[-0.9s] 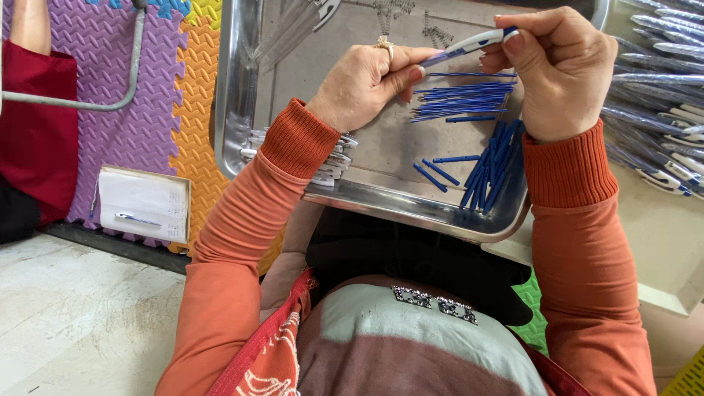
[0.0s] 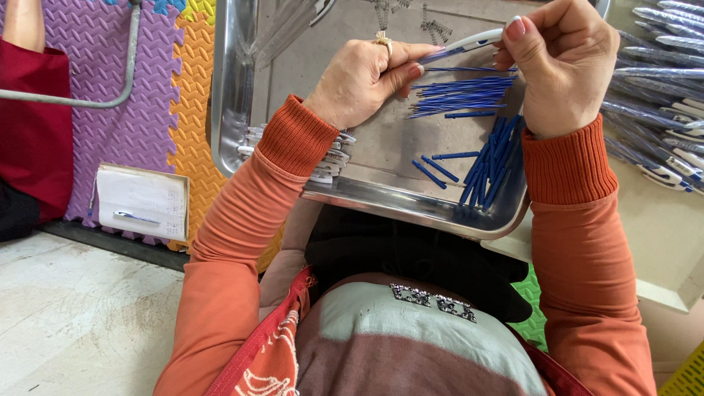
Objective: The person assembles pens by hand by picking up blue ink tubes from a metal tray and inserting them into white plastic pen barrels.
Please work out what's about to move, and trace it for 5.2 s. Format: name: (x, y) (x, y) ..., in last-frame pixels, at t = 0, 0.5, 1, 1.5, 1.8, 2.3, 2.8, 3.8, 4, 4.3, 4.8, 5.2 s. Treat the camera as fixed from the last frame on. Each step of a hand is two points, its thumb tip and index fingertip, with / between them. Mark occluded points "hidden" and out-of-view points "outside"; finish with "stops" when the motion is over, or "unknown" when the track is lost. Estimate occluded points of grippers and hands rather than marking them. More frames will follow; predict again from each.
white and clear pen barrel: hidden hidden hidden hidden (328, 8) (337, 13) (402, 16) (418, 13) (420, 26) stops
small metal spring: hidden hidden hidden hidden hidden hidden hidden (455, 37) (440, 46) stops
left hand: (419, 67)/(440, 48) (419, 68)/(439, 49) (401, 21)/(410, 13) outside/(279, 8) (326, 18)/outside (341, 29)/(322, 16) (393, 27)/(392, 13) (405, 27)/(410, 24) (433, 54)/(427, 43) (433, 49)/(423, 57) (432, 47)/(420, 58) (430, 42)/(418, 57)

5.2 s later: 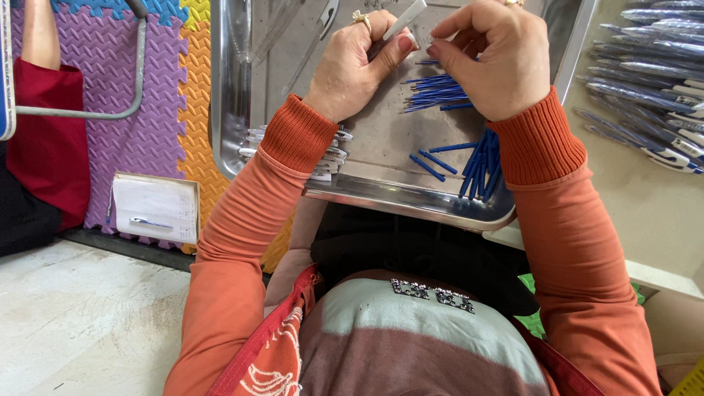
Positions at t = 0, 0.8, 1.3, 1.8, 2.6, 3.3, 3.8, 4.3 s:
white and clear pen barrel: (399, 23) (407, 39) (395, 27) (396, 17) (398, 28) (408, 30) (415, 32) (413, 37)
small metal spring: (424, 44) (445, 18) hidden hidden hidden hidden hidden hidden
thin blue ink tube: (430, 62) (430, 62) (444, 61) (441, 41) (433, 24) (437, 28) (440, 31) (454, 30)
short blue plastic tube: (452, 146) (452, 146) (452, 146) (452, 146) (452, 146) (439, 149) (452, 67) (464, 40)
left hand: (411, 39)/(403, 55) (415, 54)/(423, 52) (403, 42)/(425, 35) (388, 25)/(387, 30) (391, 29)/(396, 26) (368, 24)/(365, 45) (403, 33)/(413, 27) (407, 36)/(415, 31)
right hand: (434, 45)/(440, 36) (462, 13)/(460, 10) (461, 58)/(467, 53) (463, 43)/(463, 44) (472, 14)/(455, 13) (432, 155)/(444, 138) (459, 80)/(451, 74) (472, 50)/(463, 39)

